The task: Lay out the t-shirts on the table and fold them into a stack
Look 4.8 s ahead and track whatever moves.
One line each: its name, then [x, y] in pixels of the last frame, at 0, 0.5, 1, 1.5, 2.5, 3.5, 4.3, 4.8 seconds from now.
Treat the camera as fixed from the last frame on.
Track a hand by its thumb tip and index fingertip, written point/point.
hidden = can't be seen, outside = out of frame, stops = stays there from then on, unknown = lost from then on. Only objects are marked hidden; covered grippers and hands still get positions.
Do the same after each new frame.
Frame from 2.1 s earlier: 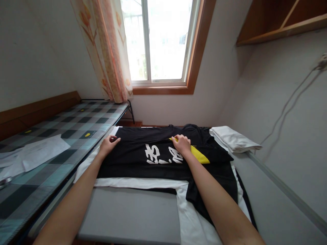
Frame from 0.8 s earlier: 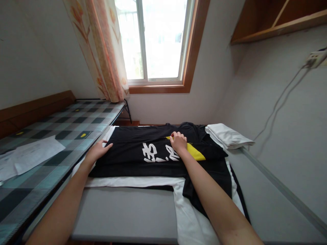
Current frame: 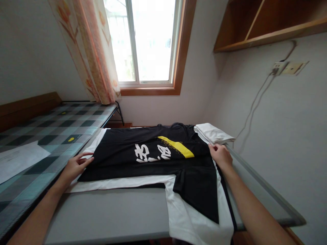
black t-shirt with yellow stripe and white lettering: [154, 154] [154, 155] [151, 156] [150, 159] stops
left hand: [95, 158]/[93, 155] [93, 158]/[93, 156] [78, 160]/[77, 157] unknown
right hand: [210, 145]/[211, 150] [206, 146]/[211, 153] [205, 155]/[215, 163] [200, 157]/[201, 155] [186, 156]/[184, 152] [167, 127]/[166, 127] [178, 135]/[175, 137] [171, 137]/[171, 133]

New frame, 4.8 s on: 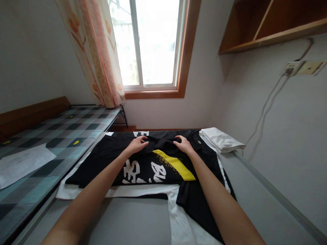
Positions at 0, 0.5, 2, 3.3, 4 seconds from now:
left hand: [148, 143]/[147, 140] [160, 139]/[159, 136] [157, 144]/[157, 140] [160, 144]/[159, 140] [156, 138]/[155, 136]
right hand: [174, 142]/[174, 138] [173, 150]/[171, 141] [175, 158]/[176, 153] [170, 145]/[171, 146] [178, 141]/[178, 140]

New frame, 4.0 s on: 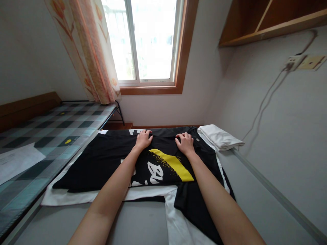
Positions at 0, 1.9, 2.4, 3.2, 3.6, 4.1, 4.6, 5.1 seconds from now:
black t-shirt with yellow stripe and white lettering: [149, 166] [152, 159] [151, 159] [150, 159] [152, 163] [154, 163] stops
right hand: [176, 139]/[176, 138] [186, 130]/[184, 130] [186, 129]/[185, 128] [192, 136]/[190, 135] [196, 145]/[193, 144] [193, 138]/[191, 140] [193, 141]/[191, 140] [194, 144]/[193, 142]

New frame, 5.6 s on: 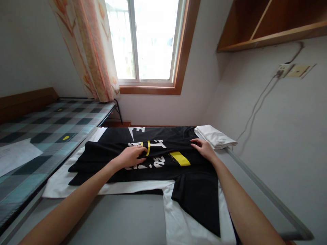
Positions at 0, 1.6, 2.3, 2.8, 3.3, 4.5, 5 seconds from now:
right hand: [191, 144]/[190, 142] [188, 140]/[186, 138] [197, 139]/[197, 139] [194, 145]/[191, 144] [190, 144]/[189, 145] [176, 144]/[177, 139] [176, 144]/[177, 139]

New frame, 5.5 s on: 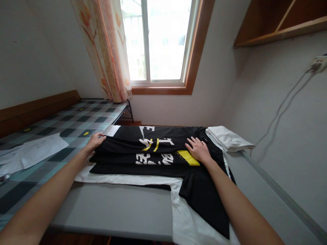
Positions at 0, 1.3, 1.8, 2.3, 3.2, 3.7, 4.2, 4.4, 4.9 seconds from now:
black t-shirt with yellow stripe and white lettering: [161, 157] [161, 157] [162, 157] [161, 157] [168, 157] stops
left hand: [108, 137]/[106, 137] [116, 141]/[115, 139] [111, 146]/[109, 143] unknown

